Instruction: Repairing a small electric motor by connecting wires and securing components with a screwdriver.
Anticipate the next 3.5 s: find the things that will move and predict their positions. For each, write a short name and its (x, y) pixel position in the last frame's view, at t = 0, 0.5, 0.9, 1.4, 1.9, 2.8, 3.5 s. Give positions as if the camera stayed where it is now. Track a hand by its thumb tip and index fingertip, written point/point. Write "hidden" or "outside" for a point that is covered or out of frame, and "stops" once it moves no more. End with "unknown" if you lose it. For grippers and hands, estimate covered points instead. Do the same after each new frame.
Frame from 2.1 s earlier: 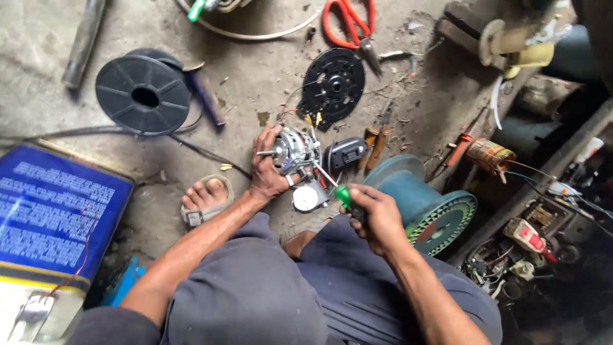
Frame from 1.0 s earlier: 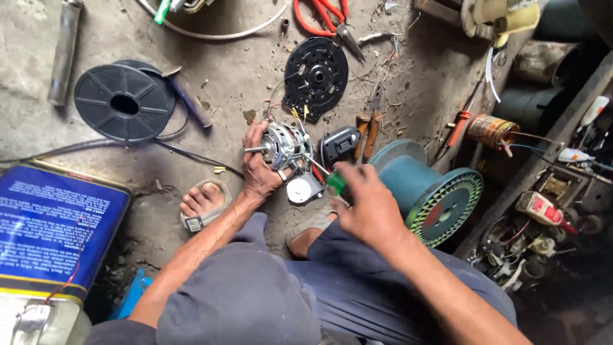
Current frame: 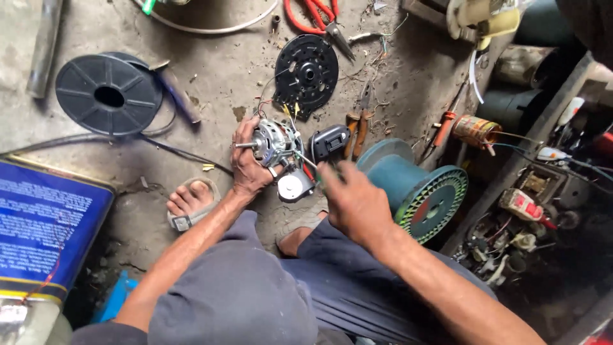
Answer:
small silver electric motor: (275, 143) (275, 141) (275, 141) (272, 134) (270, 134) (265, 135) (254, 113)
green-handled screwdriver: (324, 173) (324, 172) (321, 176) (318, 174) (316, 173) (321, 167) (365, 179)
left hand: (291, 156)/(258, 118) (294, 158)/(259, 120) (290, 157)/(258, 119) (291, 155)/(258, 116) (288, 155)/(257, 116) (279, 150)/(248, 112) (259, 114)/(221, 88)
right hand: (326, 194)/(320, 163) (330, 180)/(329, 164) (328, 185)/(321, 170) (327, 188)/(319, 170) (324, 189)/(317, 170) (332, 203)/(320, 163) (367, 200)/(364, 164)

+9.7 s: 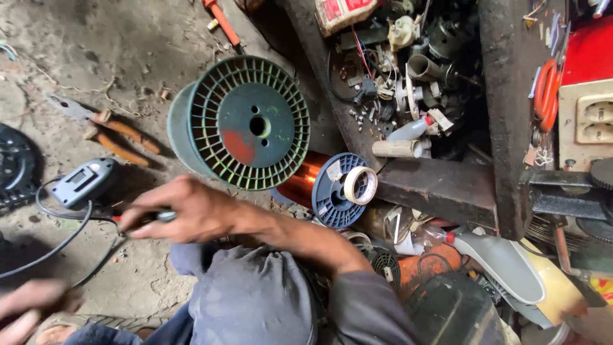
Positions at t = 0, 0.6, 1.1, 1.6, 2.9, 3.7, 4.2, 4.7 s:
green-handled screwdriver: (163, 216) (125, 218) (158, 212) (129, 228) (134, 227) (142, 222) (148, 221) (77, 230)
left hand: (44, 296)/(70, 273) (106, 243)/(116, 231) (88, 243)/(98, 237) (88, 240)/(97, 235) (96, 241)/(101, 236) (81, 245)/(92, 237) outside outside
right hand: (141, 237)/(127, 230) (104, 249)/(87, 238) (176, 231)/(146, 203) (146, 234)/(124, 222) (151, 233)/(129, 222) (159, 232)/(140, 217) (167, 228)/(145, 211) (102, 237)/(75, 222)

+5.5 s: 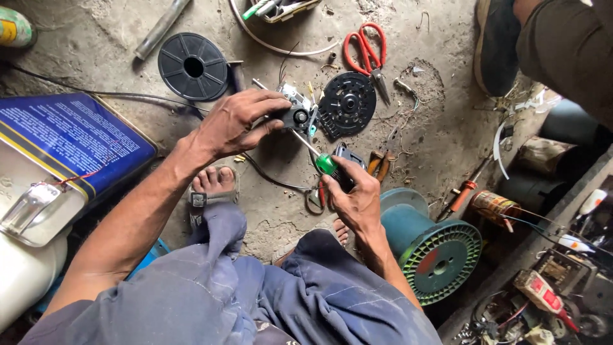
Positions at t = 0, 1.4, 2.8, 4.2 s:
green-handled screwdriver: (326, 164) (311, 133) (297, 135) (301, 127)
left hand: (283, 123)/(287, 108) (284, 123)/(290, 107) (292, 130)/(294, 87) (294, 135)/(292, 88)
right hand: (325, 177)/(331, 158) (325, 150)/(316, 129) (309, 152)/(302, 130) (315, 140)/(304, 122)

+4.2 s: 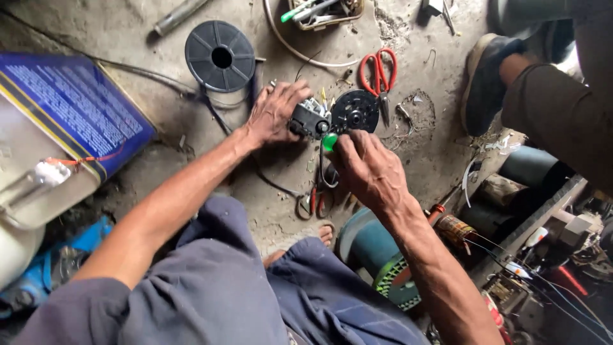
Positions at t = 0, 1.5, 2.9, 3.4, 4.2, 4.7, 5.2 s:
small silver electric motor: (306, 117) (307, 122) (308, 123) (309, 120) (317, 116) stops
left hand: (300, 141)/(310, 95) (299, 137)/(311, 95) (294, 131)/(307, 96) (305, 140)/(311, 93) (300, 110)/(319, 86) (318, 133)/(322, 83) (315, 129)/(321, 83)
right hand: (341, 157)/(337, 139) (342, 156)/(347, 136) (342, 163)/(329, 149) (333, 156)/(334, 143) (344, 157)/(339, 136) stops

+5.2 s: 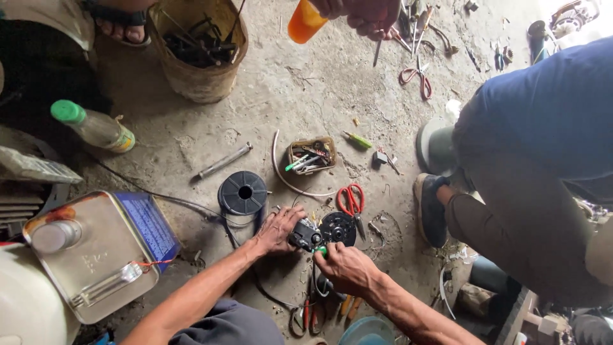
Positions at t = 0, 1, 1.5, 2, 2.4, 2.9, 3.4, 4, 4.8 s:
small silver electric motor: (305, 234) (303, 232) (299, 237) (307, 237) (307, 237) (327, 257) (305, 250) (307, 251) (301, 241)
green-handled screwdriver: (322, 251) (322, 247) (320, 250) (342, 329) (308, 341) outside stops
left hand: (303, 248)/(306, 212) (302, 246)/(305, 210) (291, 248)/(302, 215) (288, 253)/(291, 218) outside (329, 277)/(343, 255) (310, 276)/(327, 251) (320, 275)/(332, 253) (323, 274)/(339, 248)
right hand: (328, 264)/(325, 255) (322, 258)/(324, 253) (325, 260)/(322, 255) (347, 331)/(337, 317) (309, 333)/(312, 316) (335, 307)/(340, 291) (350, 282)/(351, 271) (329, 278)/(328, 268) (305, 272)/(313, 257)

